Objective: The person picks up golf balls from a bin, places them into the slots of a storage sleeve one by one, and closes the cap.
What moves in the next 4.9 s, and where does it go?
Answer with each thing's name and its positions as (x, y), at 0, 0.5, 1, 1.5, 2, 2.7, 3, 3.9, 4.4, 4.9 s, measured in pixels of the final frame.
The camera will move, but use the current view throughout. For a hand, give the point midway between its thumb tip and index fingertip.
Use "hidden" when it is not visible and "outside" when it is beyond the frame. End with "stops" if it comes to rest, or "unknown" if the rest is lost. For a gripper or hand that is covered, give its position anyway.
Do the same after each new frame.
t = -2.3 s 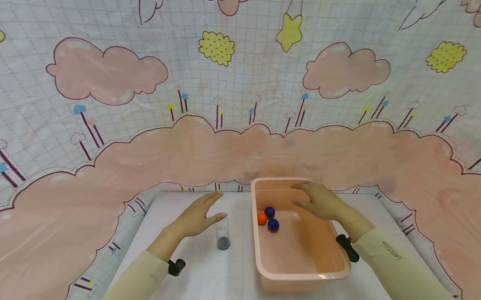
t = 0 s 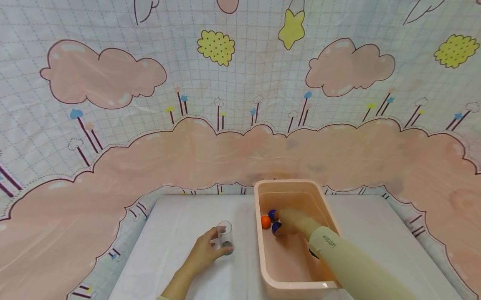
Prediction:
clear plastic storage sleeve: (225, 238) (227, 237) (226, 237) (224, 237) (227, 233) (235, 231) (236, 231) (243, 235) stops
blue golf ball: (277, 228) (276, 227) (276, 227) (278, 222) (282, 220) (283, 220) (282, 218) (272, 218) (263, 221) (262, 220)
left hand: (224, 237) (225, 237) (225, 238) (224, 236) (226, 233) (234, 234) (236, 233) (242, 237) (246, 238) (247, 236)
right hand: (271, 230) (272, 230) (272, 230) (275, 224) (273, 221) (274, 221) (273, 220) (264, 220) (256, 222) (255, 221)

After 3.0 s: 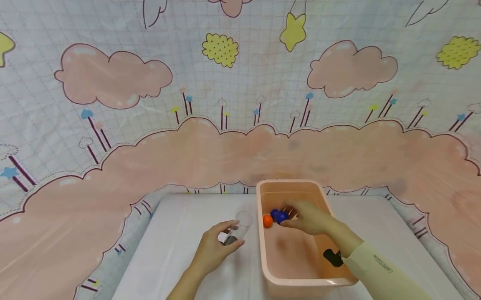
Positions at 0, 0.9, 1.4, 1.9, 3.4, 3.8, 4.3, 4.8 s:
blue golf ball: (282, 217) (272, 217) (263, 220) (262, 218) (239, 241) (239, 241) (237, 245) (236, 246)
left hand: (237, 231) (243, 234) (247, 236) (247, 234) (246, 233) (246, 233) (244, 236) (243, 237)
right hand: (274, 219) (264, 218) (257, 220) stops

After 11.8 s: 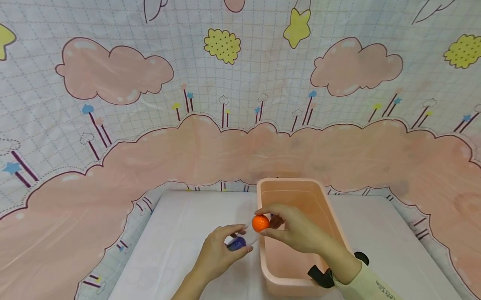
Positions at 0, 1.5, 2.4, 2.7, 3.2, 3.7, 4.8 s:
orange golf ball: (260, 223) (244, 235) (245, 233) (244, 234) stops
right hand: (254, 225) (258, 219) (270, 205) (270, 205) (268, 208) (269, 213) (274, 218)

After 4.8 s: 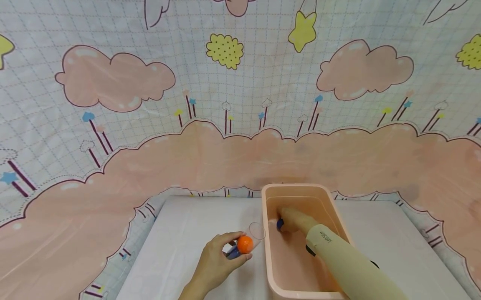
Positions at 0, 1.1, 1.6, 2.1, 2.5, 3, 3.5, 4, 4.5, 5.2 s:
blue golf ball: (280, 224) (286, 220) (289, 219) (288, 221) (283, 227) (271, 235) (269, 235) (264, 238) stops
right hand: (279, 226) (279, 221) (280, 219) (279, 222) (275, 227) (263, 235) (262, 236) (263, 235) (264, 237) (286, 235)

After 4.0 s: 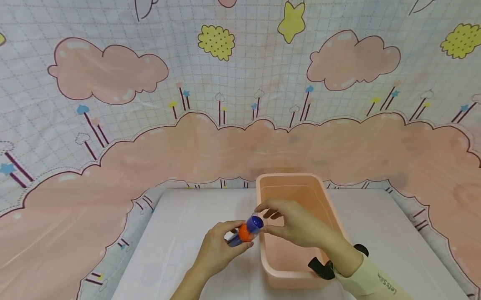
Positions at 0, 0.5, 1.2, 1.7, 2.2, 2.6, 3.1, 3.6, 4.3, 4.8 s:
blue golf ball: (255, 224) (254, 225) (254, 225) (253, 225) (251, 226) (249, 227) stops
right hand: (254, 222) (255, 223) (276, 221) (302, 216) (322, 218) (344, 221) (355, 231) (353, 244) (354, 248) (354, 250)

